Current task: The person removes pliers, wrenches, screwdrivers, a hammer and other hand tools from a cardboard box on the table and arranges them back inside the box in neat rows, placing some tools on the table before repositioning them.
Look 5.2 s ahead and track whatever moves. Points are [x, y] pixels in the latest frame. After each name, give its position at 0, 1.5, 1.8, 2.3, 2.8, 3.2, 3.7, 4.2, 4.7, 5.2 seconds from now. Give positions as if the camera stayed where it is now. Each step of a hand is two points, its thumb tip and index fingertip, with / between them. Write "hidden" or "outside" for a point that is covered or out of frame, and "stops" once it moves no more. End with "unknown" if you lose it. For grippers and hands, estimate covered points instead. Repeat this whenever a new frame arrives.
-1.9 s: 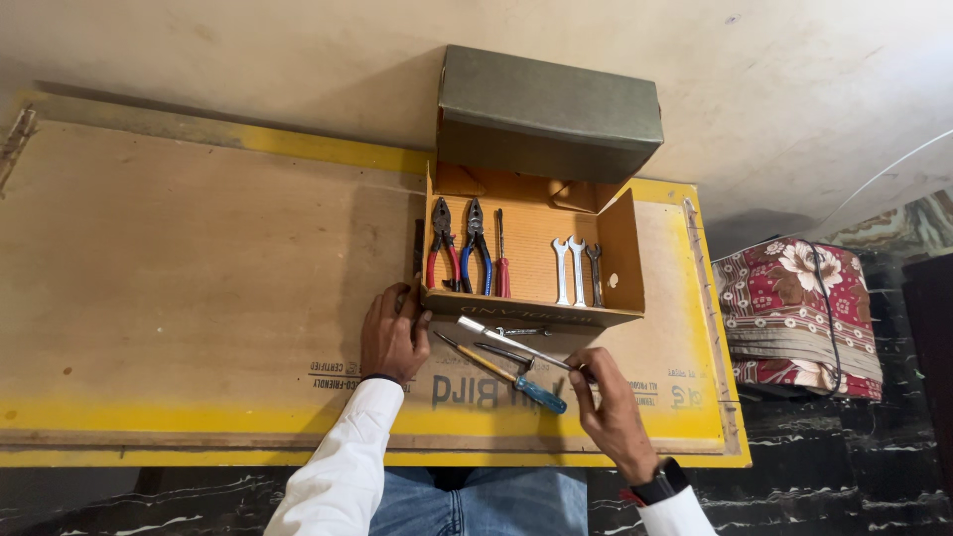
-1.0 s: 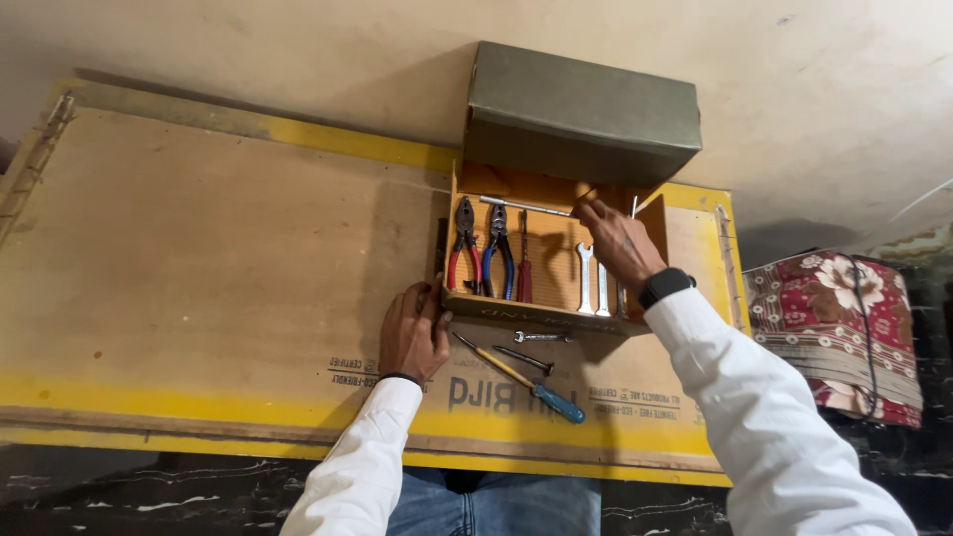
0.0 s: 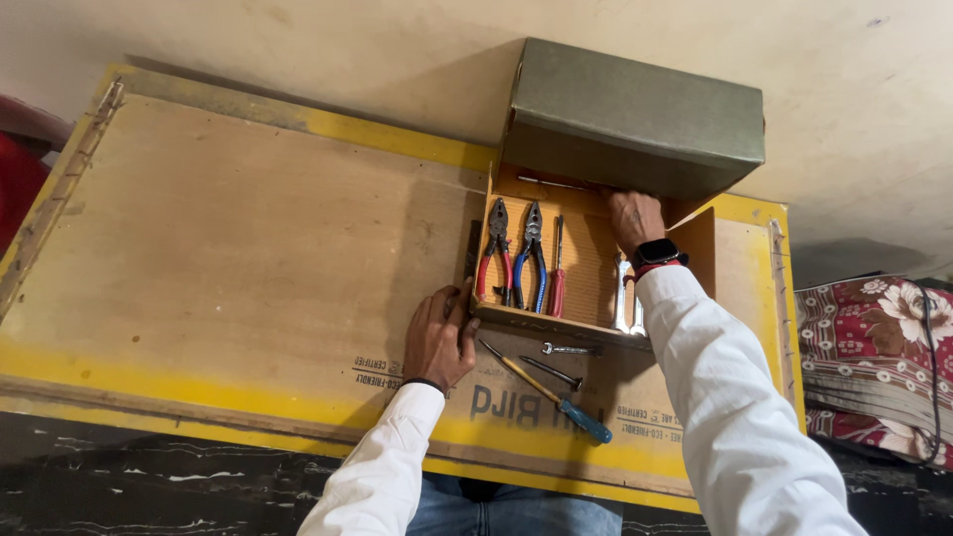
blue-handled screwdriver: [549, 395] [549, 395] [549, 395] [549, 395] [549, 395] [549, 394] [582, 397] [635, 279] [593, 265] [590, 264]
left hand: [467, 323]/[466, 281] [473, 315]/[471, 281] [472, 315]/[469, 285] [472, 314]/[466, 290] [481, 369]/[467, 331] [480, 428]/[480, 386] [509, 428]/[505, 380] [585, 364]/[570, 276] [587, 342]/[561, 251] [580, 348]/[556, 278]
right hand: [616, 203]/[616, 211] [582, 334]/[608, 322] [583, 335]/[608, 324] [587, 337]/[609, 312] [580, 408]/[586, 394] [553, 417]/[561, 395] [592, 427]/[590, 413] [643, 284]/[636, 284] [592, 268]/[600, 267] [580, 283]/[596, 267]

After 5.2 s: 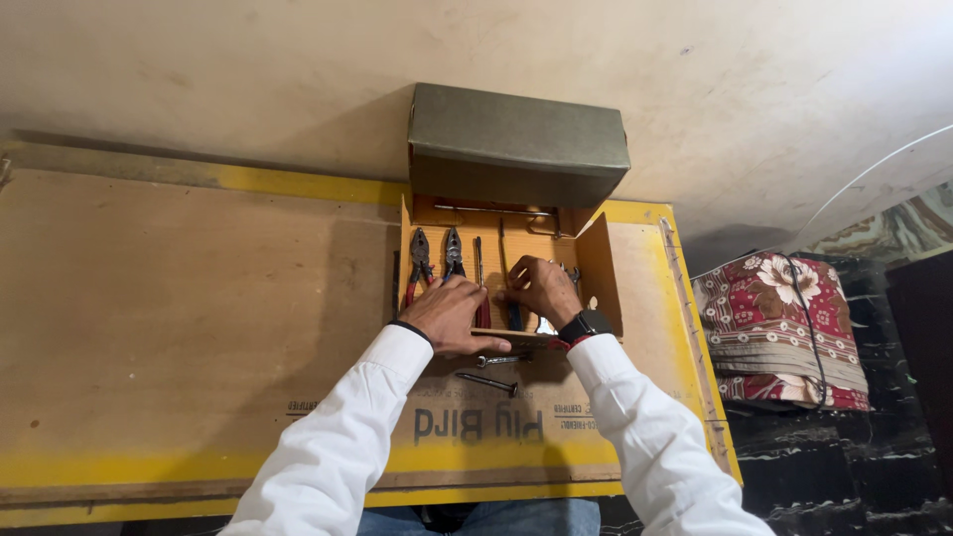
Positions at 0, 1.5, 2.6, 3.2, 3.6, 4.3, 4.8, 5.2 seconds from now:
large dark nail: [488, 381] [488, 381] [488, 381] [488, 381] [484, 380] [492, 388] [561, 272] [540, 247]
left hand: [505, 352]/[477, 293] [500, 354]/[464, 327] [502, 354]/[467, 325] [502, 353]/[470, 324] stops
right hand: [502, 294]/[514, 277] [508, 297]/[508, 287] [504, 292]/[507, 283] [517, 320]/[520, 317] [497, 395]/[499, 380] [499, 396]/[502, 386] [571, 288]/[572, 276] [548, 252]/[549, 244]

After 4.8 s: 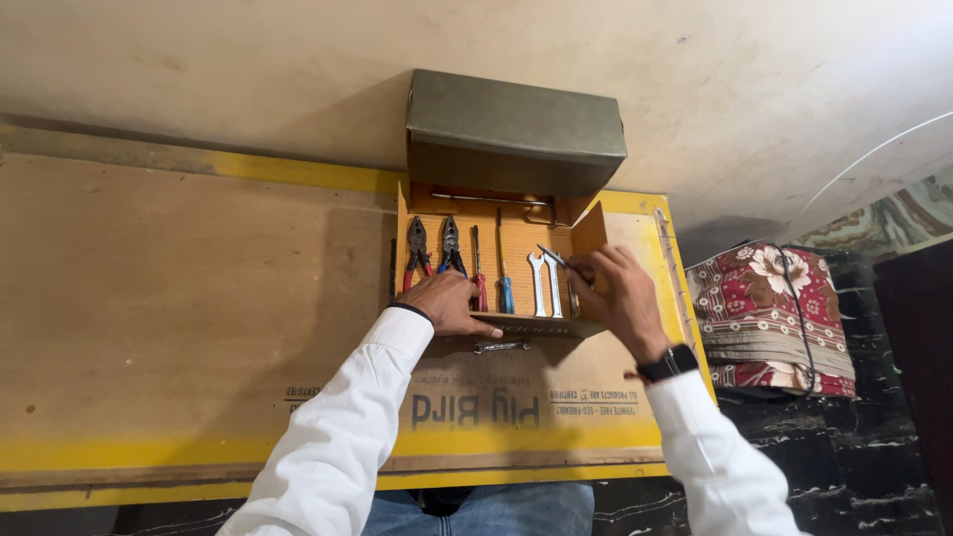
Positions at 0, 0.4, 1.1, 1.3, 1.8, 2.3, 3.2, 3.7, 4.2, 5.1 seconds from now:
large dark nail: [561, 261] [541, 237] stops
small combination wrench: [502, 345] [502, 345] [502, 345] [502, 345] [502, 345] [502, 345] [499, 349] [498, 362] [507, 370] [530, 273]
right hand: [571, 278]/[572, 266] [548, 242]/[548, 234] [550, 238]/[545, 226] [553, 240]/[547, 225] [555, 241]/[550, 223] [546, 243]/[548, 235] [509, 364]/[509, 348] [503, 369]/[506, 360] [516, 382]/[510, 365] [530, 277]/[533, 266]

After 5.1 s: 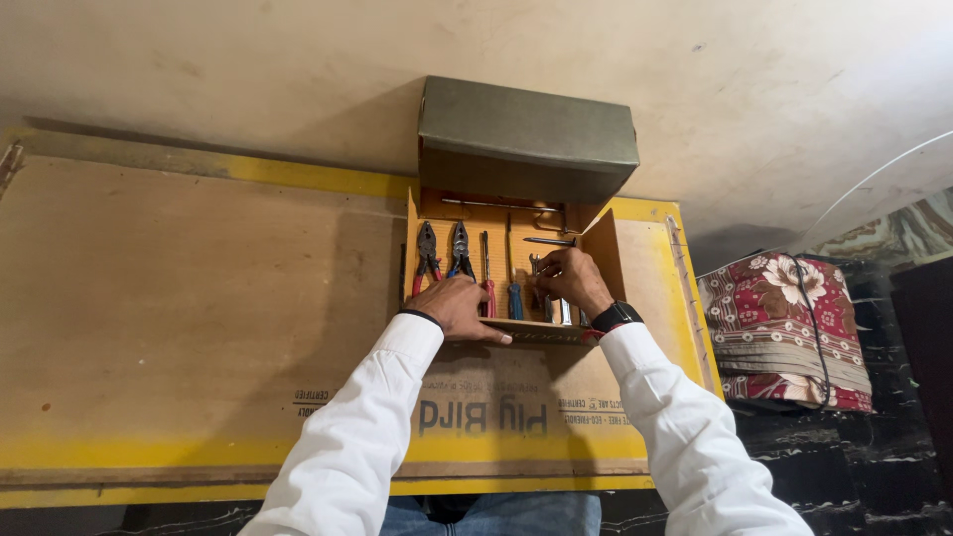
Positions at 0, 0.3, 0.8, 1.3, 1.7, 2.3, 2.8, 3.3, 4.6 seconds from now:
right hand: [539, 282]/[541, 271] [535, 285]/[536, 276] [534, 288]/[534, 279] [532, 293]/[534, 281] [535, 291]/[532, 280] [534, 293]/[533, 280] [530, 288]/[537, 279] [533, 272]/[541, 269] [526, 226]/[524, 206]

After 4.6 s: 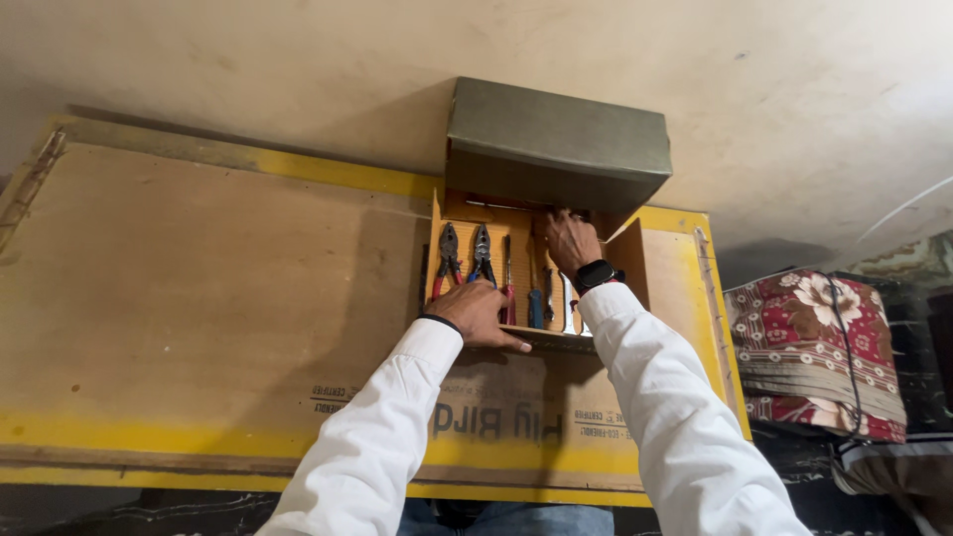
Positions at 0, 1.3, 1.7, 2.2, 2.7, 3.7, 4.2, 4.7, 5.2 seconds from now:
T-handle socket wrench: [526, 208] [553, 247] [574, 350] [520, 407] [510, 394] [516, 371] stops
right hand: [554, 234]/[553, 213] [569, 260]/[574, 252] [590, 377]/[591, 361] [545, 419]/[542, 400] [527, 404]/[524, 387] [529, 381]/[526, 369] [527, 379]/[526, 365] [598, 331]/[596, 320] [583, 269]/[583, 250]

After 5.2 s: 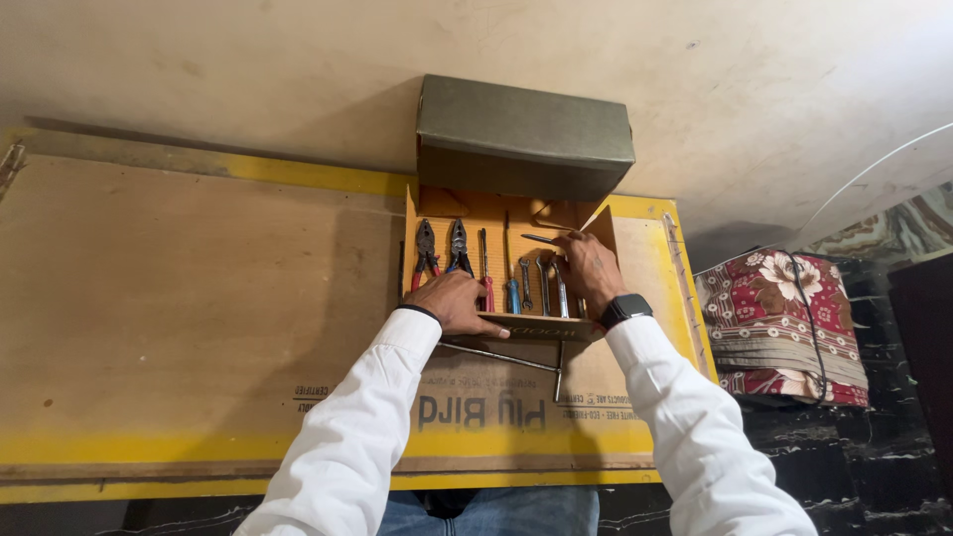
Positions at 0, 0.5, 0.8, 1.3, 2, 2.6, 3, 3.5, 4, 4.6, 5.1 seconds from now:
large dark nail: [546, 240] [544, 238] [543, 236] [547, 232] [510, 346] stops
right hand: [556, 256]/[555, 238] [552, 239]/[554, 229] [556, 240]/[551, 234] [551, 248]/[557, 238] [524, 368]/[523, 353] [524, 364]/[518, 344] [557, 322]/[555, 313] [542, 272]/[535, 260] [532, 279]/[524, 258] [533, 276]/[526, 270] [534, 277]/[521, 271]

